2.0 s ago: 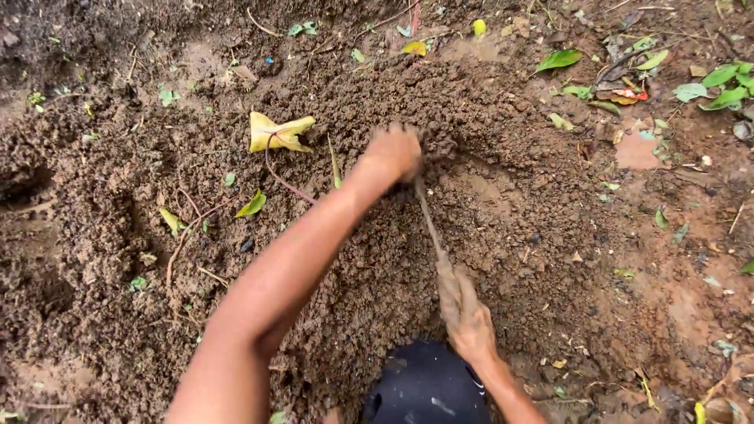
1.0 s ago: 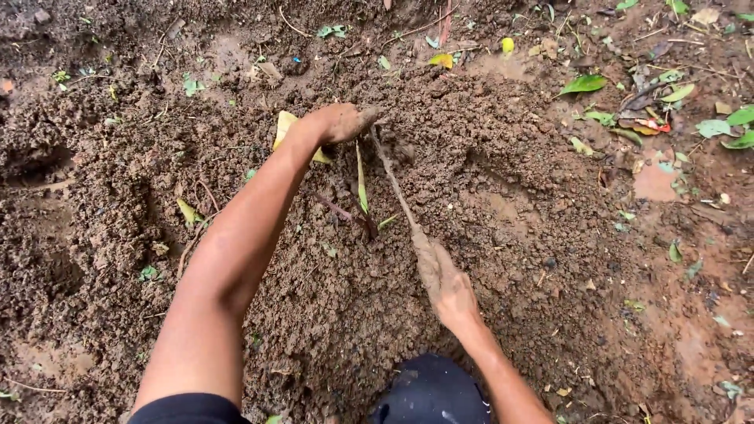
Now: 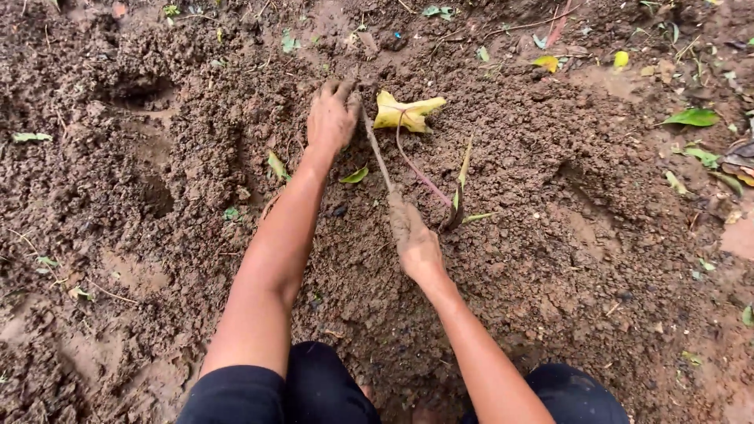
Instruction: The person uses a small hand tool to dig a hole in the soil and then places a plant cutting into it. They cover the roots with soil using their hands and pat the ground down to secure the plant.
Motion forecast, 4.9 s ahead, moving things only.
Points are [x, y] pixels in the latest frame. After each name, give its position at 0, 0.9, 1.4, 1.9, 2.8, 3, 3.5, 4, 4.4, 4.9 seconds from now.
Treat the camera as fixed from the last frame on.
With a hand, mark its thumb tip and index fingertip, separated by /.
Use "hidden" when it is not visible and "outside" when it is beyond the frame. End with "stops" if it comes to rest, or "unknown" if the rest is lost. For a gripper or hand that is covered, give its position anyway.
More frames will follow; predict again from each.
muddy hand rake with wooden handle: [386, 179] [360, 178] [399, 224] [462, 194] [490, 203] [502, 233] [512, 271] [569, 314] [620, 292] [606, 259]
left hand: [356, 99]/[353, 87] [295, 98]/[302, 82] [314, 174]/[332, 144] [362, 65]/[381, 48] [454, 105]/[429, 125] [483, 100]/[473, 104] [523, 191]/[519, 175] [539, 237]/[553, 226] [561, 251]/[556, 245] [524, 247]/[528, 242]
right hand: [404, 233]/[394, 202] [384, 230]/[389, 201] [421, 269]/[425, 245] [510, 276]/[497, 245] [501, 259]/[501, 230] [520, 298]/[518, 270] [530, 335]/[512, 296] [565, 364]/[565, 354] [620, 297]/[615, 286] [591, 268]/[566, 252]

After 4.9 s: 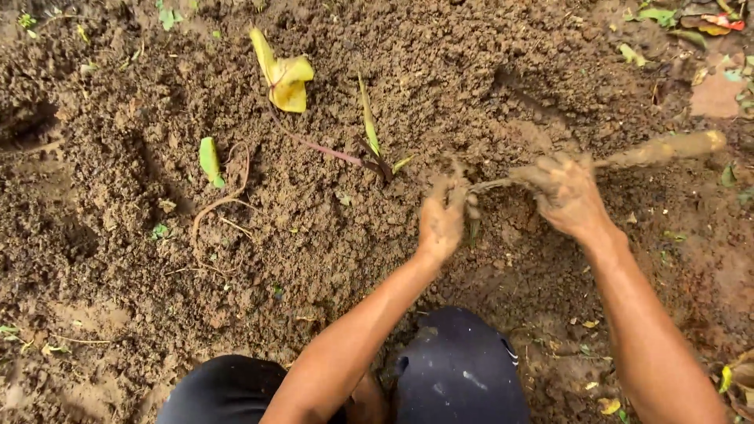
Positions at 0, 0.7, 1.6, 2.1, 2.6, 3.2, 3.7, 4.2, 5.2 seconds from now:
muddy hand rake with wooden handle: [554, 175] [570, 263] [520, 248] [504, 254] [515, 236] [568, 184] stops
left hand: [462, 188]/[467, 181] [477, 235]/[487, 229] [433, 231]/[429, 237] [436, 241]/[444, 219] [424, 239]/[429, 230] [320, 196]/[284, 179] [361, 233]/[326, 203] [304, 275]/[287, 250] [377, 233]/[323, 201]
right hand: [543, 188]/[514, 178] [553, 271]/[538, 253] [544, 278]/[528, 251] [515, 280]/[507, 253] [528, 254]/[514, 234] [546, 172]/[561, 153] [437, 179]/[445, 157] [412, 286]/[417, 235] [414, 211]/[429, 180]

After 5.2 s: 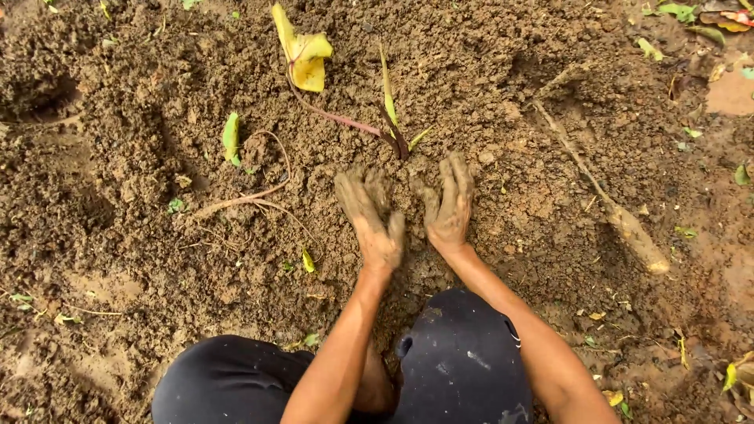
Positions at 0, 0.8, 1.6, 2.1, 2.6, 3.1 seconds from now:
left hand: [395, 209]/[343, 176] [357, 87]/[374, 70] [373, 98]/[388, 97] [413, 223]/[387, 179] [366, 262]/[380, 219] [354, 232]/[367, 215]
right hand: [430, 192]/[446, 161] [441, 102]/[429, 79] [421, 132]/[398, 109] [416, 219]/[429, 169] [444, 225]/[443, 210] [452, 218]/[422, 186]

